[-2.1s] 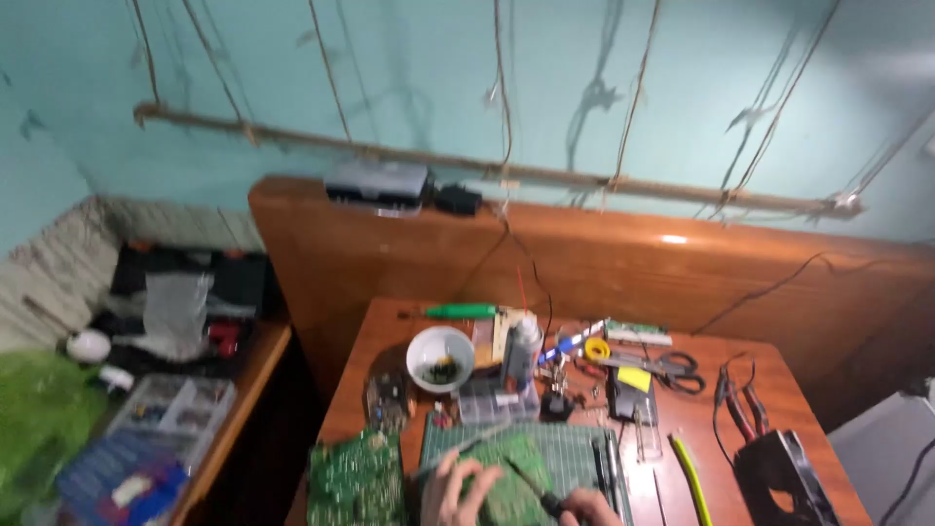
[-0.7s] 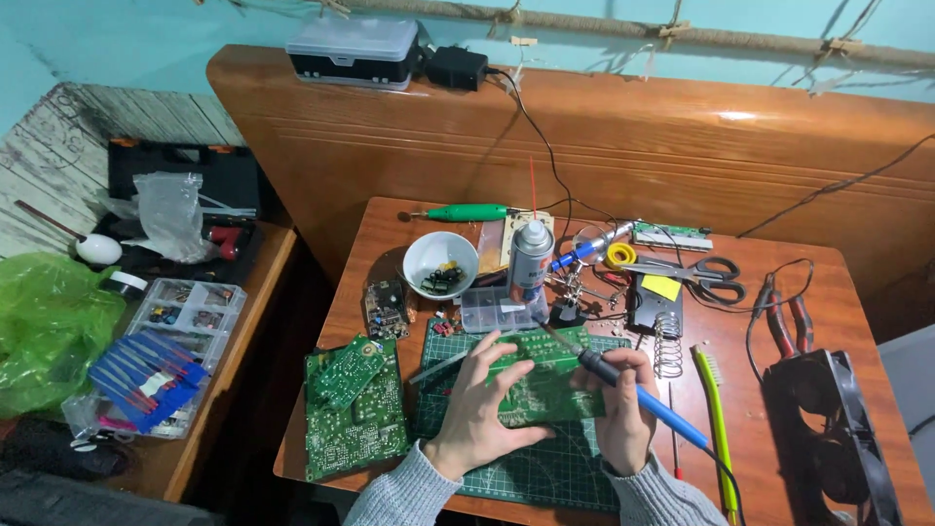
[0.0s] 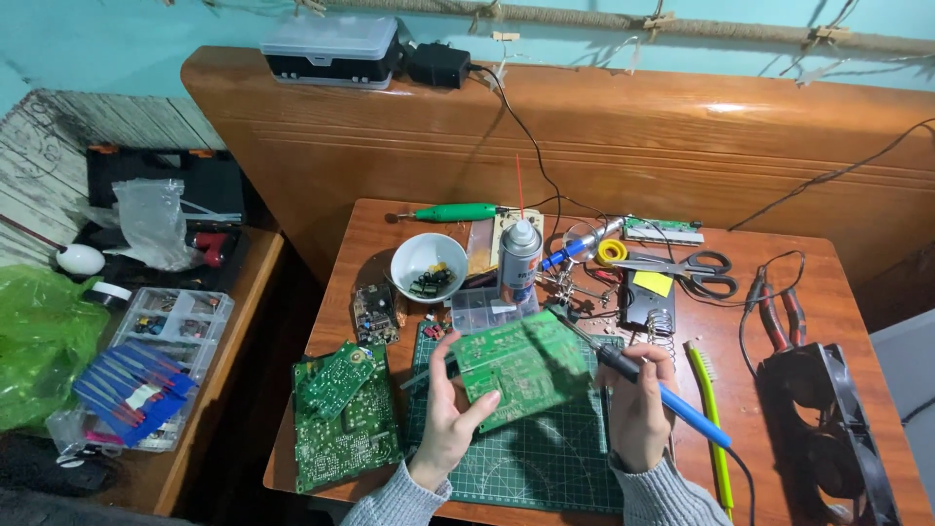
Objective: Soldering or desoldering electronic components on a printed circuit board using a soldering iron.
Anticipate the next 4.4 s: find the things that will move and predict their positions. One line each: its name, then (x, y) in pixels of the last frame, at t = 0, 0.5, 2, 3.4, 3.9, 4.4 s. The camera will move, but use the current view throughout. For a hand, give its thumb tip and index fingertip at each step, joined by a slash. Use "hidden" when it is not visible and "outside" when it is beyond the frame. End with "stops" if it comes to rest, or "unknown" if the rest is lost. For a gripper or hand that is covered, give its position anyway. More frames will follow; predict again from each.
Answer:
green printed circuit board: (523, 370) (500, 349) (506, 356) stops
blue-handled soldering iron: (647, 384) (610, 430) stops
left hand: (498, 391)/(463, 334) (484, 382)/(443, 361) (499, 397)/(465, 343) stops
right hand: (645, 364)/(627, 358) (590, 408)/(590, 414) (598, 402)/(594, 408) (595, 397)/(593, 406) stops

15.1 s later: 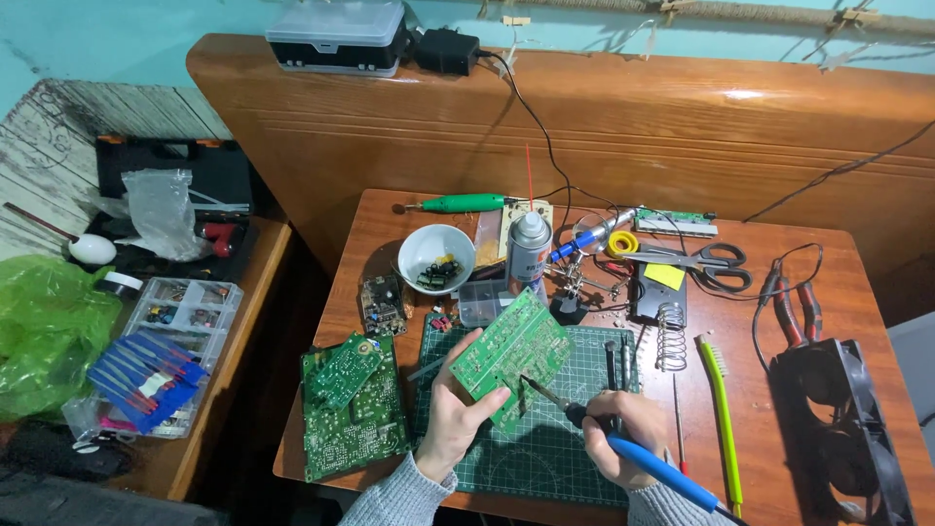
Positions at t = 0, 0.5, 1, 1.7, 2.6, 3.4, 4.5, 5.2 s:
right hand: (587, 421)/(591, 424) (591, 423)/(595, 426) (587, 425)/(594, 429) (592, 425)/(598, 431) (589, 426)/(597, 433) (595, 424)/(600, 431) (603, 424)/(605, 428) (614, 418)/(607, 419)

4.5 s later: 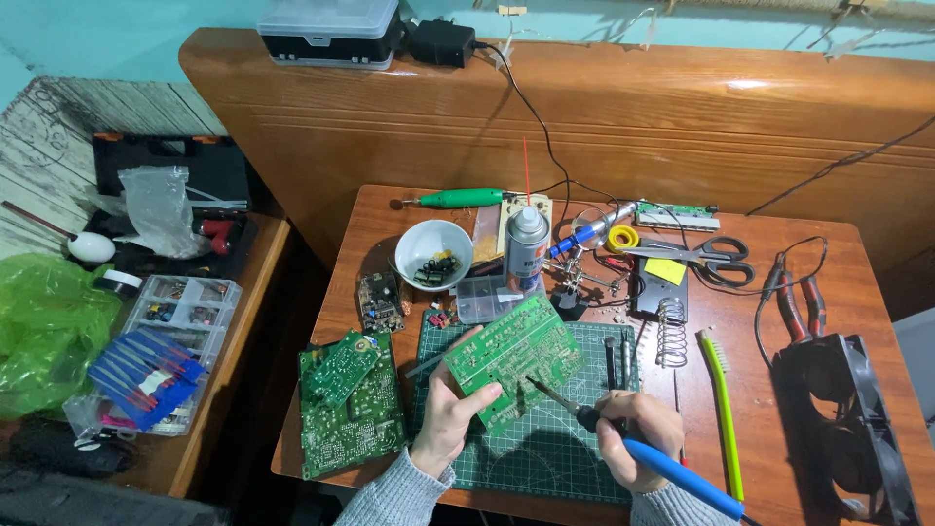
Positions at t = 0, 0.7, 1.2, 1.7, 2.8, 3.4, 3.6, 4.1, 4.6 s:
left hand: (500, 385)/(481, 331) (501, 382)/(478, 333) (501, 386)/(465, 352) (504, 390)/(478, 355) (503, 389)/(484, 348) stops
right hand: (601, 422)/(603, 426) (612, 416)/(605, 416) (605, 413)/(600, 412) (603, 407)/(598, 409) stops

